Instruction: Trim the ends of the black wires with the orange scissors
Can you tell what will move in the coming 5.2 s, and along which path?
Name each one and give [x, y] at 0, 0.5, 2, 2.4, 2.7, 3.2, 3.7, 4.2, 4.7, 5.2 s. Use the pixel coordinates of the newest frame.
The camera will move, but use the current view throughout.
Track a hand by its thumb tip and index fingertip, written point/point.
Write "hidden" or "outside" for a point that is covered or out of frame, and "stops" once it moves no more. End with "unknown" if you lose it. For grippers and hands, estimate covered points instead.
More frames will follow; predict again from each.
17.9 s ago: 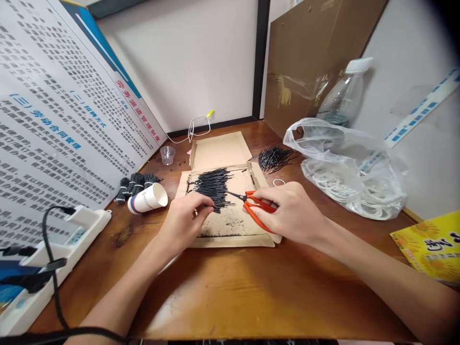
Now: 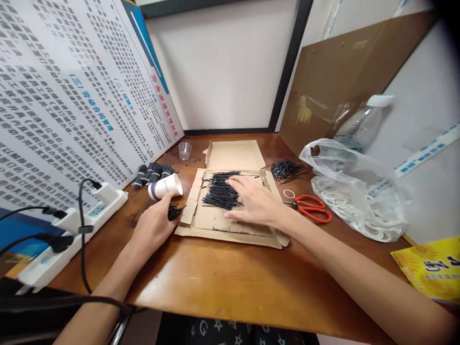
batch of black wires: [223, 191] [219, 189] [219, 181] [219, 181] [220, 184] [228, 183] [231, 175] [233, 182] [254, 159] [281, 163]
left hand: [182, 211]/[179, 195] [181, 213]/[178, 196] [179, 215]/[179, 198] [180, 215]/[180, 201] [180, 216]/[182, 203] [177, 217]/[183, 208] stops
right hand: [226, 213]/[226, 181] [220, 210]/[217, 173] [218, 186]/[220, 181] [218, 185]/[219, 180] [218, 187]/[219, 181] [231, 187]/[230, 186] [236, 180]/[232, 180] [237, 184]/[234, 184] [257, 164]/[253, 163] [287, 164]/[277, 164]

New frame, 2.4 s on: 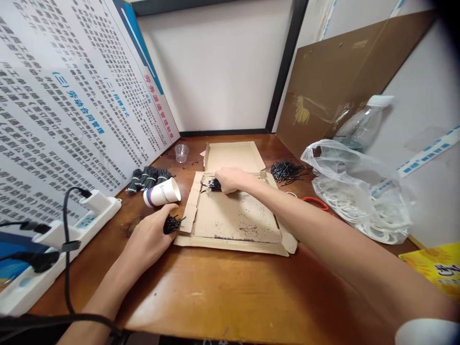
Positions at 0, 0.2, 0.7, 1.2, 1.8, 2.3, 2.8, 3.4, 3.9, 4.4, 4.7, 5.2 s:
batch of black wires: [217, 184] [217, 187] [225, 187] [228, 179] [230, 185] [251, 162] [280, 165] [284, 170] stops
left hand: [179, 224]/[178, 208] [178, 225]/[180, 211] [176, 227]/[182, 216] [177, 226]/[182, 219] stops
right hand: [217, 190]/[218, 184] [217, 191]/[218, 185] [231, 191]/[230, 190] [236, 184]/[232, 185] [237, 189]/[234, 188] [257, 167]/[253, 166] [287, 166]/[277, 167] [292, 163]/[282, 167] unknown

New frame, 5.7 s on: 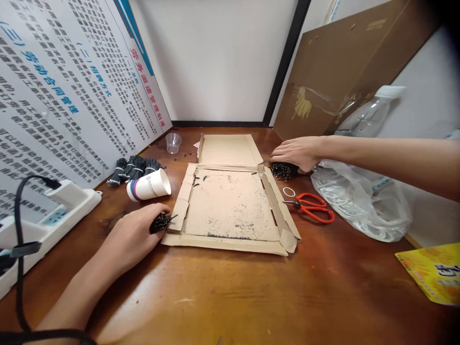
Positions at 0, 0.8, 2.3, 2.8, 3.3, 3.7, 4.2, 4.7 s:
bundle of black wires: [160, 223] [160, 221] [190, 181] [179, 175] [171, 168] [187, 176] [228, 201] [232, 208]
short black wire piece: [254, 173] [254, 173] [247, 172] [209, 176] [221, 174] [233, 172] [244, 192] hidden
left hand: [166, 224]/[171, 216] [166, 221]/[171, 217] [183, 185]/[191, 174] [174, 181]/[182, 165] [171, 174]/[177, 163] [185, 180]/[193, 160] [243, 202]/[241, 176] [253, 213]/[238, 179]
right hand: [299, 167]/[275, 164] [294, 168]/[271, 166] [250, 172]/[250, 174] [213, 172]/[214, 177] unknown

